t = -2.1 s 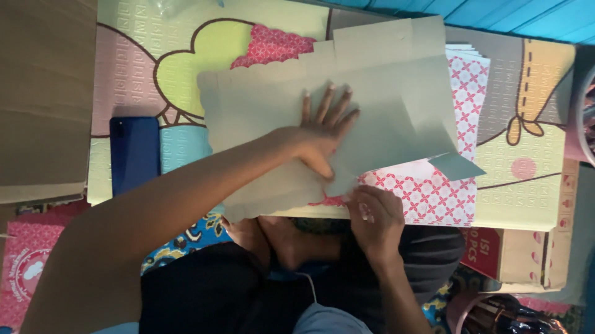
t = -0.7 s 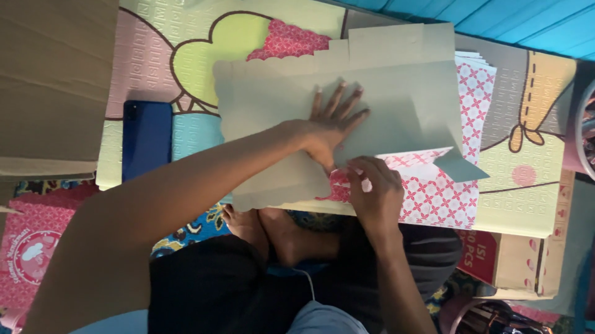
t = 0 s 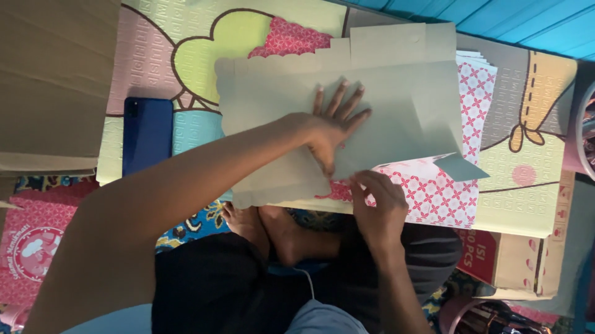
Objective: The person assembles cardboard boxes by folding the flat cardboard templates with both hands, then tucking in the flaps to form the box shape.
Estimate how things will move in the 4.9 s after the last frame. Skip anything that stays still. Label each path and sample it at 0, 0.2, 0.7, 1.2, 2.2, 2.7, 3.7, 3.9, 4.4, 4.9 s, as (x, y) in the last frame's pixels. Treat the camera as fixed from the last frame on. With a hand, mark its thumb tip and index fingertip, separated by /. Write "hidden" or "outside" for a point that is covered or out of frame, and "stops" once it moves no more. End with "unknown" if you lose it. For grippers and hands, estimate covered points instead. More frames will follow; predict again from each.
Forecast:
left hand: (327, 179)/(369, 109) (328, 178)/(370, 109) (327, 177)/(369, 112) (330, 179)/(330, 169) (342, 167)/(342, 157) (340, 166)/(340, 156) (337, 163)/(336, 161) stops
right hand: (352, 179)/(353, 178) (351, 167)/(350, 164) (348, 196)/(350, 198) (356, 167)/(354, 164) (354, 202)/(380, 179) (351, 190)/(361, 179) (331, 192)/(346, 177) (331, 193)/(344, 178) (322, 197)/(335, 178) (321, 195)/(334, 178)

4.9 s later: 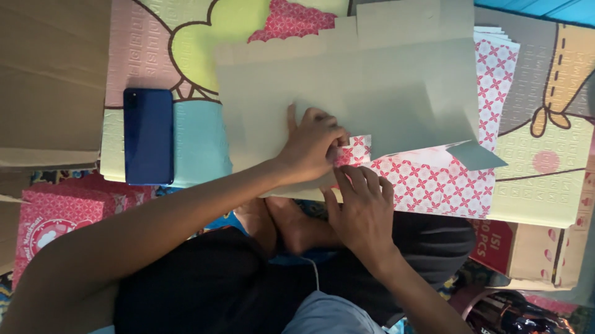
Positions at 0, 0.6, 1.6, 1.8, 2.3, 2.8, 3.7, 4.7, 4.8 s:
grey cardboard box template with pink patterned side: (349, 100) (348, 100) (346, 99) (346, 100) (346, 100) (345, 101) (348, 119) (332, 131) (330, 131)
left hand: (337, 151)/(338, 151) (335, 151)/(339, 150) (332, 153)/(337, 150) (332, 153)/(337, 149) (333, 153)/(337, 149) (335, 153)/(337, 149) (358, 174)/(358, 176) (334, 177)/(325, 184) (331, 177)/(322, 184)
right hand: (322, 186)/(336, 168) (336, 184)/(345, 166) (348, 178)/(357, 164) (349, 177)/(357, 164) (354, 176)/(361, 164) (357, 185)/(362, 171) (362, 205)/(320, 183) (341, 204)/(339, 191) (338, 200)/(335, 191)

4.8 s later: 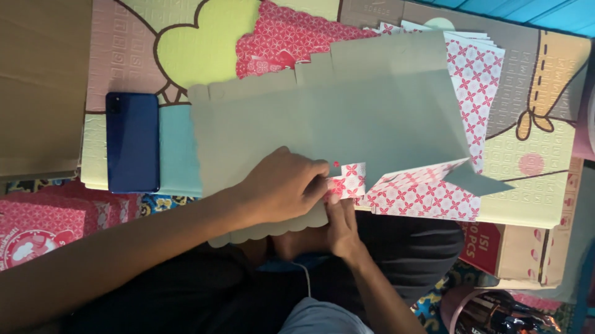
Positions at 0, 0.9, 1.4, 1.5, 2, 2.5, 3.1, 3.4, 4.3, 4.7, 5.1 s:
grey cardboard box template with pink patterned side: (322, 135) (322, 132) (324, 131) (325, 132) (325, 131) (321, 130) (316, 129) (314, 128) (296, 131) (291, 132) (288, 131)
left hand: (324, 181)/(314, 189) (321, 176)/(317, 184) (325, 176)/(322, 182) (325, 176)/(322, 183) (327, 178)/(325, 183) (324, 178)/(322, 188) (320, 176)/(318, 183) (323, 175)/(317, 179) (343, 184)/(329, 177) (334, 171)/(318, 180) (331, 171)/(314, 179)
right hand: (331, 204)/(327, 194) (331, 198)/(319, 211) (334, 195)/(324, 217) (338, 191)/(327, 215) (342, 193)/(334, 220) (351, 190)/(332, 212) (354, 184)/(338, 206) (348, 187)/(334, 210) (343, 187)/(325, 212) (348, 187)/(333, 214) (358, 185)/(344, 212)

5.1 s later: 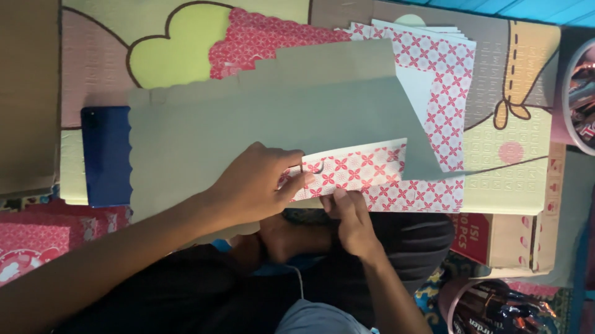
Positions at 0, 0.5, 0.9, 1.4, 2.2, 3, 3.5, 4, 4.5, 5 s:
grey cardboard box template with pink patterned side: (263, 137) (259, 136) (255, 135) (251, 132) (249, 130) (252, 127) (253, 126) (256, 125) (256, 125) (257, 130)
left hand: (305, 174)/(290, 183) (303, 176)/(285, 184) (296, 178)/(281, 183) (292, 177)/(280, 180) (289, 179)/(272, 178) (284, 175)/(258, 178) (281, 176)/(253, 180) (280, 177)/(252, 180) (280, 177)/(254, 180) (282, 181)/(256, 184)
right hand: (337, 187)/(327, 214) (342, 187)/(331, 212) (355, 188)/(336, 212) (361, 190)/(343, 212) (369, 191)/(350, 211) (385, 185)/(365, 209) (387, 187)/(369, 211) (398, 186)/(379, 210) (401, 185)/(398, 209) (408, 186)/(385, 203)

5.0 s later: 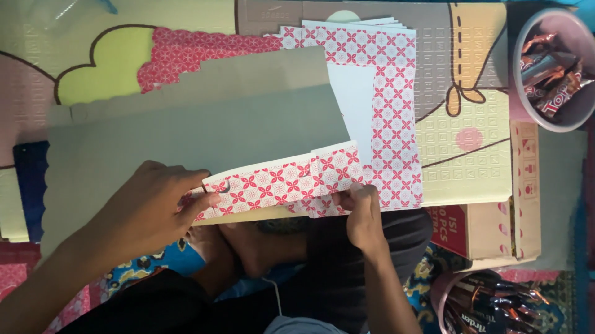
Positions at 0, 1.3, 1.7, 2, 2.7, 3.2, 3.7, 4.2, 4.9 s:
grey cardboard box template with pink patterned side: (186, 148) (233, 135) (233, 133) (233, 131) (231, 137) stops
left hand: (217, 197)/(189, 203) (243, 194)/(243, 182) (247, 205)/(250, 183) (250, 208)/(253, 188) (240, 211)/(255, 181) (243, 210)/(258, 180) (245, 209)/(256, 181) (242, 209)/(252, 183) (239, 215)/(250, 186)
right hand: (358, 186)/(339, 206) (396, 126)/(379, 145) (347, 186)/(343, 177) (264, 227)/(265, 199) (252, 221)/(258, 197) (260, 216)/(270, 194) (270, 207)/(281, 187) (263, 213)/(271, 190) (258, 215)/(266, 195)

